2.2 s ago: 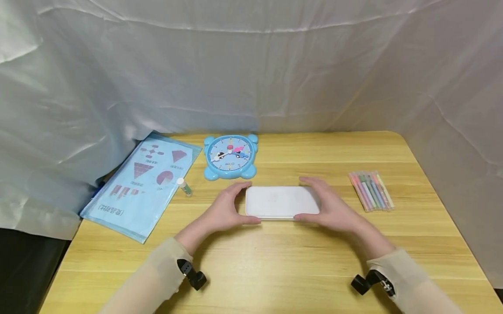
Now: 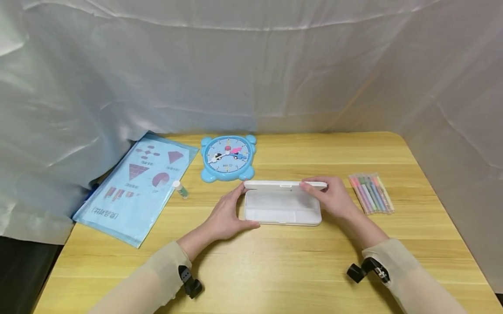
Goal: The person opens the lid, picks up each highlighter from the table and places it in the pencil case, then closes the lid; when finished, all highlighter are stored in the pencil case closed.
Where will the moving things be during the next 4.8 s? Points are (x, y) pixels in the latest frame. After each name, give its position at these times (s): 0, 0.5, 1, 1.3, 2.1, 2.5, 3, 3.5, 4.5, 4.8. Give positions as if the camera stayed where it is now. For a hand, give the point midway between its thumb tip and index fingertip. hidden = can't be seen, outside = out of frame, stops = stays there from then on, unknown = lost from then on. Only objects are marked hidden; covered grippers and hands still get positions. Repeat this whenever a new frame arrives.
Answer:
right hand: (303, 184) (310, 178) (311, 168) (311, 168) (312, 168) (312, 170) (312, 171) (312, 170) (311, 169) (320, 165)

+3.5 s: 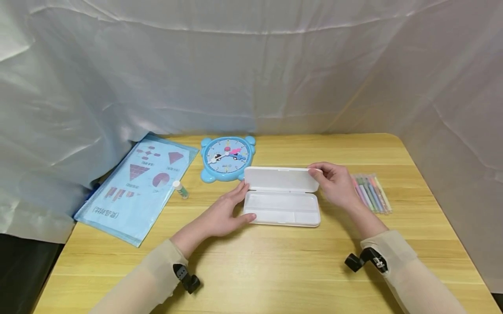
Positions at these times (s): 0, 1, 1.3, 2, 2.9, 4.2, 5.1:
coral orange highlighter: (357, 195) (357, 195) (357, 195) (357, 195) (354, 191) (352, 182) (302, 175)
right hand: (310, 171) (309, 169) (318, 166) (357, 173) (358, 199) (358, 192) (314, 183)

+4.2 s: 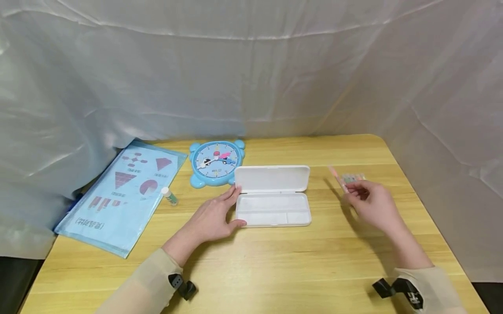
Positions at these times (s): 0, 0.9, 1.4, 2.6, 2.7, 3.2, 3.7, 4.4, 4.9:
coral orange highlighter: (340, 182) (292, 177) (275, 191) (269, 208) stops
right hand: (346, 192) (304, 185) (285, 196) (285, 199) (288, 195) (320, 181) (348, 185) (352, 204) (351, 208)

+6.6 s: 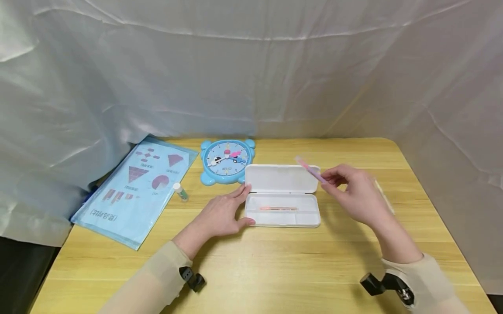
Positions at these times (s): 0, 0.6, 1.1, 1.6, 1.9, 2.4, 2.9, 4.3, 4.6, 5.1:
pink and purple highlighter: (313, 172) (286, 190) (278, 204) stops
light green highlighter: (364, 197) (364, 197) (364, 197) (364, 197) (364, 197) hidden hidden (361, 199) (358, 191) (351, 169)
right hand: (323, 182) (296, 194) (285, 203) (286, 204) (294, 197) (322, 187) (353, 186) (369, 210) (369, 201) (360, 178)

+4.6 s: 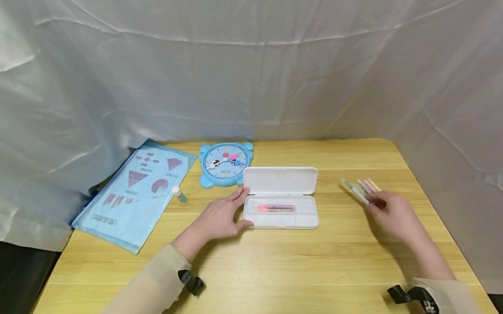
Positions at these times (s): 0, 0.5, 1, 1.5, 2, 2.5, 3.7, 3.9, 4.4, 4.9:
light green highlighter: (356, 192) (348, 170) (312, 170) (284, 190) (274, 201) stops
right hand: (367, 202) (356, 179) (326, 179) (297, 194) (286, 202) (285, 203) (344, 184) (356, 186) (375, 200) (374, 207)

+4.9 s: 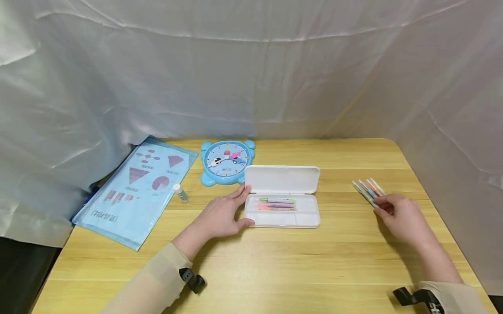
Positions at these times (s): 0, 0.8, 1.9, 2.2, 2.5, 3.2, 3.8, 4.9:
gray-green highlighter: (367, 196) (363, 188) (315, 173) (292, 183) (276, 192) (275, 197) stops
right hand: (375, 207) (373, 196) (327, 181) (305, 188) (289, 195) (286, 199) (288, 199) (372, 192)

